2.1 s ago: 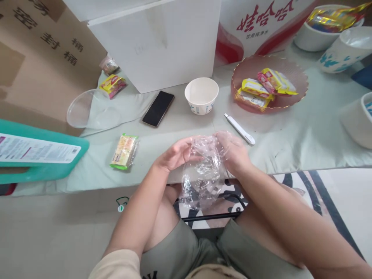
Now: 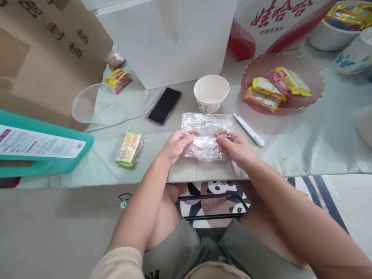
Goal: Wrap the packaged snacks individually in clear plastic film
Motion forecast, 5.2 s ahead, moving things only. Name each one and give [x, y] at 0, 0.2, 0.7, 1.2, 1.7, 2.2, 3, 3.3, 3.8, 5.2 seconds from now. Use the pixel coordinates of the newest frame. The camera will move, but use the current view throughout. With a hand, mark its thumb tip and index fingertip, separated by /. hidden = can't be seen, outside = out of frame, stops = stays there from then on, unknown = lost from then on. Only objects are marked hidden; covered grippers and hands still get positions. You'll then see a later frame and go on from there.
clear plastic film: [206, 137] [205, 134] [207, 136] [213, 139] [209, 143] [185, 120] hidden hidden hidden hidden
clear plastic film: hidden hidden hidden hidden hidden hidden hidden hidden [144, 147] [173, 125]
green-edged snack packs: [130, 148] [130, 148] [130, 148] [130, 148] [130, 148] [130, 148] [130, 148] [130, 148] [139, 145] [172, 123]
white utility knife: [249, 130] [249, 130] [249, 130] [249, 130] [249, 130] [249, 130] [249, 130] [249, 130] [249, 130] [228, 135]
left hand: [197, 137]/[197, 135] [193, 137]/[192, 133] [195, 138]/[191, 133] [209, 141]/[206, 128] [209, 138]/[207, 134] [180, 121]/[175, 124] [203, 79]/[211, 74] [126, 137]/[118, 129] [142, 137]/[141, 127] [167, 118]/[174, 109]
right hand: [213, 138]/[215, 137] [219, 133]/[218, 130] [222, 131]/[223, 125] [214, 141]/[219, 142] [212, 140]/[216, 132] [217, 132]/[218, 131] [227, 130]/[225, 130] [213, 136]/[213, 136] [223, 132]/[224, 130] [228, 140]/[225, 141]

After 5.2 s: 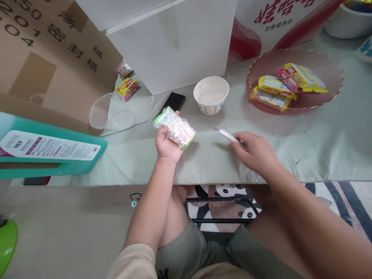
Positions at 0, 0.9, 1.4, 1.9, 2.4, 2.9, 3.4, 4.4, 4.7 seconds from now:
clear plastic film: [176, 129] [214, 140] [206, 138] [200, 136] [213, 144] [221, 146] [213, 134] [201, 155] [194, 160]
green-edged snack packs: [174, 128] [200, 137] [204, 138] [201, 136] [203, 145] [206, 145] [210, 143] [206, 152] [206, 150]
white utility knife: [231, 138] [258, 131] stops
left hand: [170, 123]/[177, 113] [190, 135]/[184, 121] [195, 140]/[193, 138] [166, 129]/[164, 132] [172, 129]/[169, 129] [184, 135]/[182, 132] [189, 135]/[189, 135] [183, 141]/[177, 139] [181, 163]/[180, 162]
right hand: [233, 143]/[229, 143] [240, 141]/[232, 145] [221, 144]/[218, 145] [236, 136]/[234, 138] [248, 119]/[249, 123] [256, 113]/[259, 116] [221, 148]/[217, 138] [214, 153]/[206, 144] [212, 161]/[202, 143]

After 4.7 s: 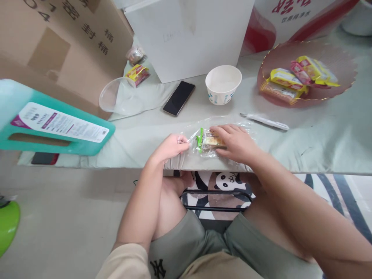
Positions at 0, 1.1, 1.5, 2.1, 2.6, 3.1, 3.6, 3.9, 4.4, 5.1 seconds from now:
clear plastic film: [201, 146] [221, 138] [217, 134] [213, 131] [209, 129] [212, 124] [212, 126] [213, 128] [209, 124] [218, 144]
green-edged snack packs: [212, 139] [303, 77] [289, 85] stops
left hand: [188, 148]/[187, 147] [189, 121]/[186, 119] [190, 118]/[189, 118] [193, 153]/[194, 142] [184, 144]/[186, 142] [181, 114]/[176, 118] [175, 115]/[176, 123] [179, 114]/[180, 121] [174, 113]/[172, 110] [197, 132]/[210, 118]
right hand: [218, 148]/[209, 131] [280, 89]/[323, 53] [243, 121]/[239, 112] [225, 166]/[217, 150] [245, 155]/[238, 155] [246, 127]/[251, 116] [246, 119]/[252, 113] [244, 127]/[243, 121] [217, 144]/[212, 130] [231, 122]/[236, 126]

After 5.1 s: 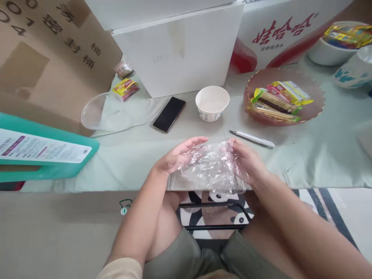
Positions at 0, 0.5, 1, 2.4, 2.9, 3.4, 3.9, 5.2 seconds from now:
clear plastic film: [212, 165] [220, 163] [218, 162] [210, 156] [217, 161] [211, 149] [212, 147] [213, 143]
left hand: [190, 157]/[203, 139] [201, 167]/[207, 137] [200, 156]/[198, 129] [201, 146]/[193, 146] [196, 146]/[195, 145] [201, 145]/[193, 133] [205, 146]/[203, 141] [206, 146]/[204, 130]
right hand: [224, 144]/[229, 147] [226, 143]/[227, 145] [225, 142]/[225, 143] [217, 142]/[218, 142] [222, 141]/[226, 144] [219, 146]/[226, 131] [218, 147]/[220, 146] [211, 150]/[213, 150]

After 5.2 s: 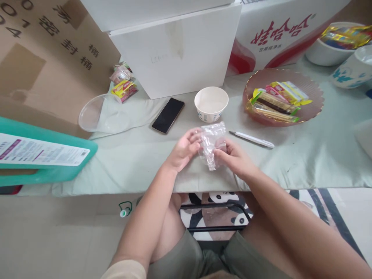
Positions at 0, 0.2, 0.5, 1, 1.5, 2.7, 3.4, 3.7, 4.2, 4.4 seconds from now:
clear plastic film: [213, 144] [212, 146] [211, 149] [200, 147] hidden [211, 106] stops
pink and yellow snack packs: [124, 91] [124, 91] [124, 91] [124, 91] [124, 91] [124, 91] [124, 91] [124, 91] [124, 99] [130, 108]
left hand: [206, 148]/[203, 132] [213, 152]/[211, 149] [209, 150]/[209, 143] [199, 148]/[194, 144] [211, 106]/[216, 99] [158, 131]/[147, 143] [150, 124]/[144, 137] [142, 126]/[137, 139] [138, 127]/[132, 139] [136, 127]/[130, 141]
right hand: [210, 152]/[213, 152] [210, 151]/[214, 153] [214, 149]/[211, 143] [214, 149]/[210, 149] [217, 150]/[213, 152] [180, 145]/[180, 143] [151, 121]/[145, 116] [128, 103]/[119, 98] [119, 106]/[123, 94] [127, 115]/[128, 104]

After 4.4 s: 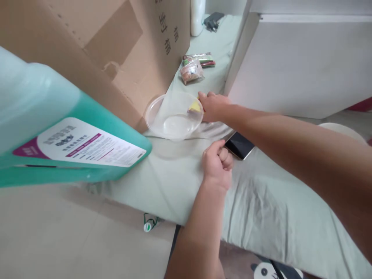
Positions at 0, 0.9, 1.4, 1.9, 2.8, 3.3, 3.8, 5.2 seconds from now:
pink and yellow snack packs: [196, 107] [324, 184] [343, 185] [307, 169] [332, 206] [328, 191] [346, 208] [293, 194]
clear plastic film: hidden [331, 184] [346, 184] [308, 168] [311, 191] [331, 193] [343, 214] [303, 227]
left hand: [224, 140]/[212, 156] [352, 189]/[312, 165] [361, 202]/[319, 161] [317, 172]/[285, 150] [290, 169]/[286, 173] [290, 184]/[292, 169] [309, 223]/[305, 231] [289, 196]/[268, 188]
right hand: [192, 115]/[197, 102] [371, 206]/[368, 191] outside/[364, 209] [356, 214]/[343, 203] [369, 215]/[352, 211] outside outside/[370, 248] [300, 209]/[293, 180]

